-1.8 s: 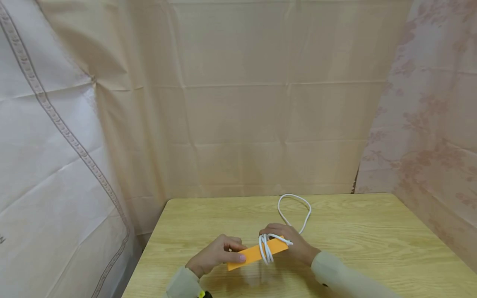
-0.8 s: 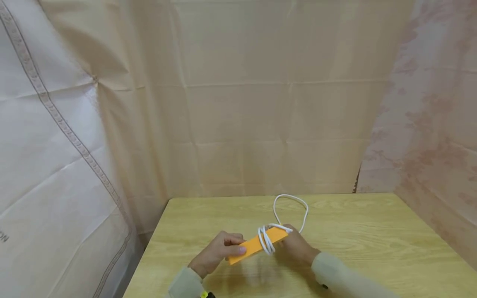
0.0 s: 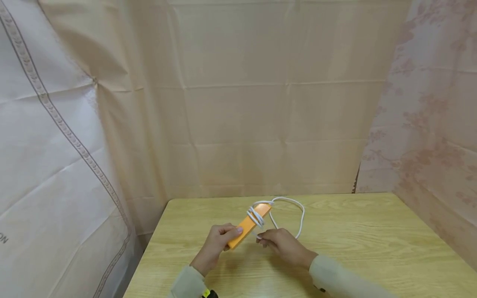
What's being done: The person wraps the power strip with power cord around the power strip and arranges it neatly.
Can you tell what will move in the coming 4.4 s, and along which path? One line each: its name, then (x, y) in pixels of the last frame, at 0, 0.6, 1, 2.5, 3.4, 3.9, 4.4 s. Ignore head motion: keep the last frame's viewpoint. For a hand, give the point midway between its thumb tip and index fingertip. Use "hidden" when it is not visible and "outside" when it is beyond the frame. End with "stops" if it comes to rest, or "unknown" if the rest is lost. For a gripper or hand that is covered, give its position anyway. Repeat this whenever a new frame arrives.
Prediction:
orange power strip with white cord: (250, 225) (249, 228) (250, 231) (240, 234) (251, 257) (252, 263) (257, 271)
left hand: (244, 231) (245, 233) (246, 235) (236, 243) (241, 266) (241, 271) (246, 278)
right hand: (259, 242) (259, 245) (262, 248) (265, 240) (263, 248) (262, 251) (260, 254)

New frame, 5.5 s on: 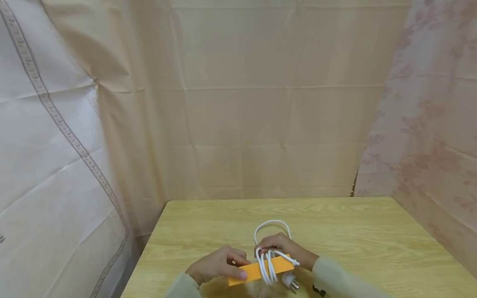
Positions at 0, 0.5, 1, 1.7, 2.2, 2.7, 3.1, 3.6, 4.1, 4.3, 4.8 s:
orange power strip with white cord: (261, 270) (261, 263) (259, 245) (258, 237) (248, 226) (246, 230) (244, 231) (241, 233) (241, 236) (242, 238) (244, 242)
left hand: (251, 271) (252, 264) (251, 247) (251, 240) (243, 231) (241, 234) (240, 236) (237, 239) (237, 243) (237, 246) (238, 251)

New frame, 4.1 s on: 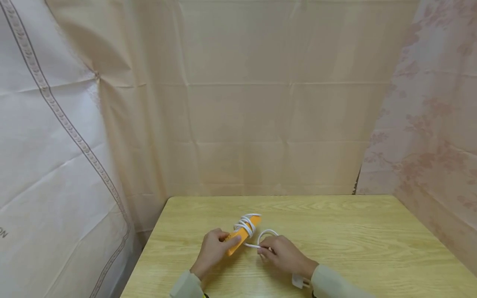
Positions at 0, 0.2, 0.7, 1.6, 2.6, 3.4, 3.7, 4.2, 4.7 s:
orange power strip with white cord: (243, 233) (244, 235) (246, 240) (249, 250) (251, 265) (249, 265) (249, 263) (248, 262) (252, 264)
left hand: (238, 240) (238, 244) (240, 249) (243, 257) (239, 272) (234, 273) (233, 270) stops
right hand: (260, 252) (260, 251) (259, 249) (258, 253) (263, 260) (264, 259) (265, 250) (263, 247) (264, 238)

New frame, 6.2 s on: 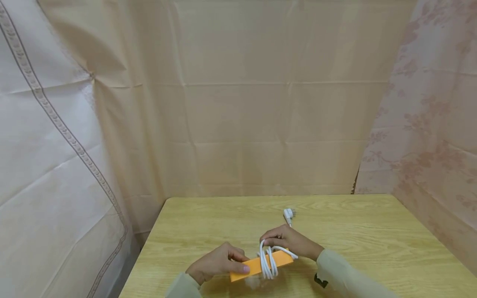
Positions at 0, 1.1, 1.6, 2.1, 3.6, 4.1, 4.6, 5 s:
orange power strip with white cord: (262, 265) (259, 246) (257, 240) (252, 236) (247, 232) (246, 233) (246, 241) (245, 243)
left hand: (252, 268) (249, 251) (248, 245) (245, 240) (241, 236) (240, 238) (239, 251) (239, 250)

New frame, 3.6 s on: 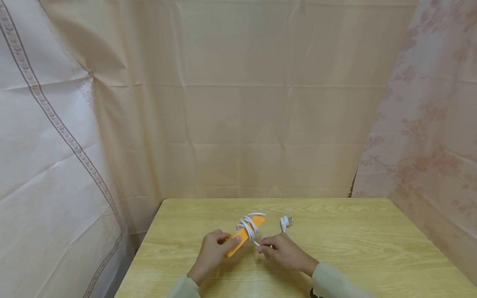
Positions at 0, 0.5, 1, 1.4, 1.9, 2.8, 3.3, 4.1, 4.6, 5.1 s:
orange power strip with white cord: (245, 234) (244, 235) (244, 244) (243, 245) (236, 238) (239, 257) (243, 266) (249, 275) (252, 271) (253, 277)
left hand: (239, 238) (238, 240) (237, 253) (237, 252) (230, 245) (228, 264) (233, 273) (237, 278) (240, 272) (241, 274)
right hand: (260, 252) (258, 250) (257, 252) (257, 255) (257, 254) (253, 262) (260, 266) (262, 267) (263, 257) (261, 253)

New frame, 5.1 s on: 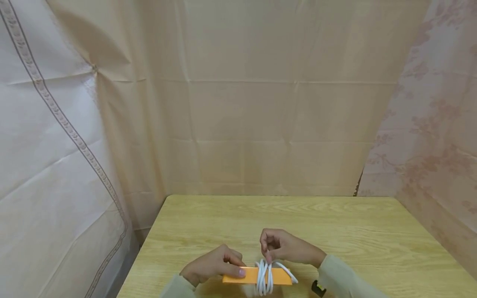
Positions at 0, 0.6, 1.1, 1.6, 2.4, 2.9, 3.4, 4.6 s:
orange power strip with white cord: (257, 276) (257, 263) (256, 250) (257, 246) (257, 247) (260, 250) (258, 251) hidden
left hand: (245, 273) (241, 263) (244, 251) (246, 247) (248, 244) (253, 249) (252, 253) unknown
right hand: (265, 252) (264, 243) unknown

